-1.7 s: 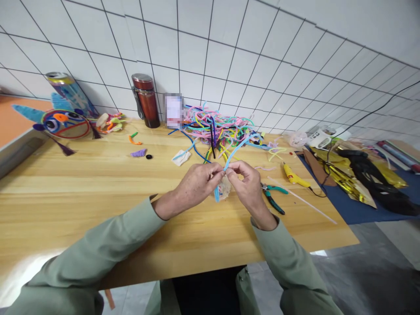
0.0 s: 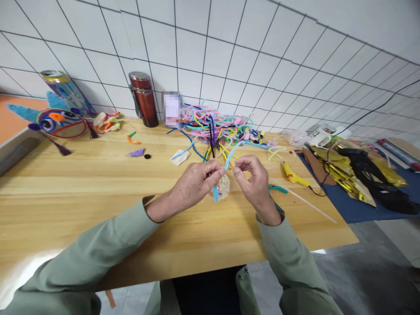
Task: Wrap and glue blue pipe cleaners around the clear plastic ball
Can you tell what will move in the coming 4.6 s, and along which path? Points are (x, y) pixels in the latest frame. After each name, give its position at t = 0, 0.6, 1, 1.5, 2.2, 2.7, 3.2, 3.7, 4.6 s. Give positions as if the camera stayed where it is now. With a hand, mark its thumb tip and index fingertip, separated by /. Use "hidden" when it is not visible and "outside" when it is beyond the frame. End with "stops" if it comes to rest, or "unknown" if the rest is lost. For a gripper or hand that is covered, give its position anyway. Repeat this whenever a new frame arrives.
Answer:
light blue pipe cleaner: (233, 151) (217, 159) (218, 160) (226, 157) (222, 140) (231, 125) (233, 124) (234, 126) (254, 140)
teal-handled pliers: (274, 190) (274, 190) (274, 190) (269, 187) (292, 179) (272, 152) (247, 148) (247, 148) (287, 141)
left hand: (221, 172)/(219, 183) (217, 176)/(216, 184) (218, 177)/(214, 188) (221, 168)/(219, 180) (216, 160)/(216, 164) (227, 142)/(228, 145) (230, 141)/(232, 145) (230, 145)/(232, 150) (237, 152)/(234, 163)
right hand: (235, 169)/(235, 167) (228, 173)/(221, 175) (229, 173)/(224, 181) (261, 187)/(262, 179) (292, 183)/(282, 175) (262, 162)/(256, 150) (243, 156)/(241, 139) (245, 156)/(241, 145) (267, 148)/(265, 148)

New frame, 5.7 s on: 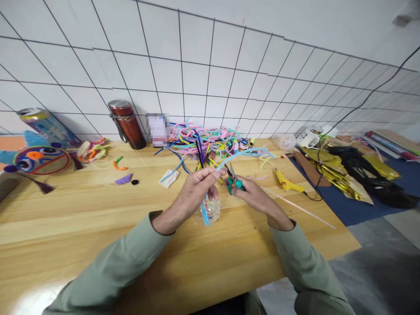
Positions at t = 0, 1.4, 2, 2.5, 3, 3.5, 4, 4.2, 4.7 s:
light blue pipe cleaner: (232, 157) (223, 170) (224, 169) (221, 171) (221, 170) (220, 171) (204, 145) (195, 147) (191, 144)
teal-handled pliers: (234, 182) (227, 188) (228, 187) (226, 188) (225, 188) (224, 190) (234, 183) (239, 184) (244, 187)
left hand: (224, 172)/(226, 179) (221, 179)/(218, 186) (222, 180)/(222, 183) (218, 182)/(218, 187) (219, 179)/(221, 184) (217, 181)/(218, 186) (203, 156)/(194, 165) (200, 153)/(189, 162) (197, 155)/(193, 160)
right hand: (231, 191)/(225, 186) (226, 195)/(224, 193) (226, 195)/(224, 192) (227, 197)/(223, 193) (224, 197)/(223, 195) (225, 199)/(223, 197) (233, 196)/(226, 192) (240, 198)/(231, 192) (240, 194)/(237, 194)

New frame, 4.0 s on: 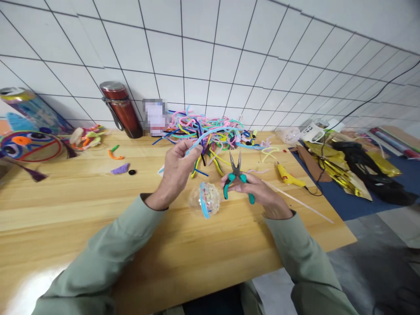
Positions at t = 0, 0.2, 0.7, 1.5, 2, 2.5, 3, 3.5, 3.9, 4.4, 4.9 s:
light blue pipe cleaner: (206, 135) (196, 136) (192, 133) (242, 163) (292, 194) (251, 257) (221, 276) (208, 268) (206, 263) (219, 183) (209, 159)
teal-handled pliers: (237, 177) (242, 177) (246, 181) (253, 199) (259, 213) (259, 213) (259, 213) (259, 213) (254, 200) (287, 193) (235, 179)
left hand: (205, 146)/(195, 156) (201, 143)/(189, 152) (198, 146)/(194, 150) (217, 182)/(220, 187) (225, 181)/(225, 173) (244, 202)/(232, 212) (253, 222)/(246, 222) (235, 231)/(229, 232) (228, 221)/(225, 225) (219, 187)/(220, 193) (209, 173)/(204, 182)
right hand: (234, 190)/(227, 185) (242, 192)/(232, 186) (242, 187)/(238, 187) (238, 171)/(226, 168) (261, 177)/(253, 171) (261, 189)/(255, 188) (246, 196)/(234, 198) (244, 214)/(238, 201) (254, 208)/(255, 191) (279, 197)/(271, 192) (235, 182)/(235, 168)

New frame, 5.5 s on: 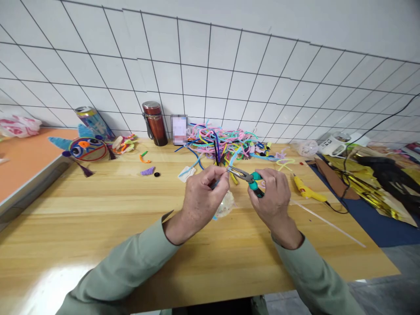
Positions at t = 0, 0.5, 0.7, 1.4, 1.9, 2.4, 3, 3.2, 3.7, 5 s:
light blue pipe cleaner: (231, 164) (227, 191) (223, 195) (225, 189) (231, 168) (235, 172) (230, 168) (231, 167) (231, 166) (228, 178)
teal-handled pliers: (253, 180) (254, 179) (254, 179) (254, 181) (251, 189) (256, 198) (258, 183) (257, 182) (257, 181) (252, 185)
left hand: (227, 175)/(227, 181) (231, 169)/(227, 178) (233, 172)/(228, 177) (237, 174)/(230, 182) (239, 179)/(232, 186) (239, 186)/(235, 192) (234, 177)/(228, 184) (231, 178)/(229, 186) (233, 178)/(230, 187) (237, 179)/(229, 186)
right hand: (252, 182)/(253, 171) (253, 181)/(253, 170) (253, 180)/(254, 170) (247, 182)/(248, 178) (244, 196)/(245, 199) (264, 205)/(252, 212) (248, 188)/(248, 177) (250, 185)/(251, 173) (254, 184)/(252, 176) (246, 188)/(245, 187)

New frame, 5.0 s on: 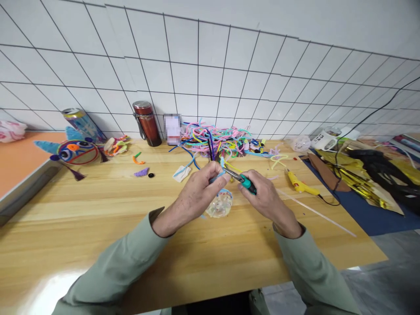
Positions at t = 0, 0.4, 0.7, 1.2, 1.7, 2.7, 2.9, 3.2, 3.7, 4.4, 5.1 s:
light blue pipe cleaner: (220, 175) (220, 175) (222, 169) (223, 168) (222, 169) (221, 187) (225, 189) (226, 189) (229, 189) (220, 173) (225, 237)
teal-handled pliers: (245, 181) (248, 180) (249, 180) (249, 182) (248, 183) (249, 181) (247, 183) (248, 183) (259, 180) (273, 207) hidden
left hand: (228, 176)/(221, 183) (231, 178)/(226, 183) (225, 176)/(219, 188) (225, 175)/(217, 187) (228, 177)/(223, 191) (221, 176)/(225, 187) (220, 177)/(225, 188) (221, 177)/(226, 189) (221, 175)/(226, 186) (228, 176)/(237, 187) (251, 197)/(250, 213)
right hand: (240, 185)/(239, 183) (244, 184)/(241, 178) (246, 183)/(243, 179) (249, 184)/(243, 179) (250, 184)/(241, 178) (250, 187)/(242, 176) (248, 188)/(240, 177) (247, 188)/(240, 179) (256, 182)/(252, 176) (270, 213)/(272, 205) (254, 180)/(244, 186)

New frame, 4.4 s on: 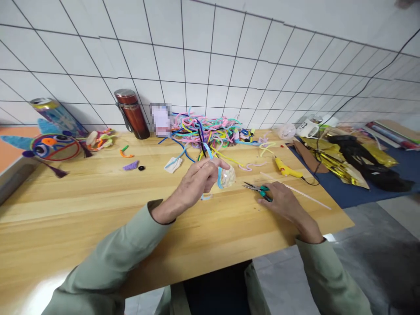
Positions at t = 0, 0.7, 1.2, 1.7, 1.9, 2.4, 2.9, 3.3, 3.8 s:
light blue pipe cleaner: (211, 158) (218, 215) (217, 209) (221, 203) (223, 200) (225, 204) (222, 209) (227, 199) (239, 181)
teal-handled pliers: (262, 191) hidden hidden (279, 190) stops
left hand: (219, 161)/(228, 172) (240, 176)/(240, 193) (232, 178)/(231, 178) (237, 178)/(241, 188) (237, 178)/(234, 187) (239, 176)/(233, 185) (235, 180)/(231, 189) (236, 180)/(241, 189) (242, 187)/(245, 184)
right hand: (259, 197)/(262, 189) (243, 162)/(234, 169) (240, 156)/(238, 162) (240, 159)/(235, 166) (236, 166)/(228, 171) (235, 168)/(227, 173) (232, 171)/(226, 176) (240, 161)/(236, 168) (247, 154)/(246, 165)

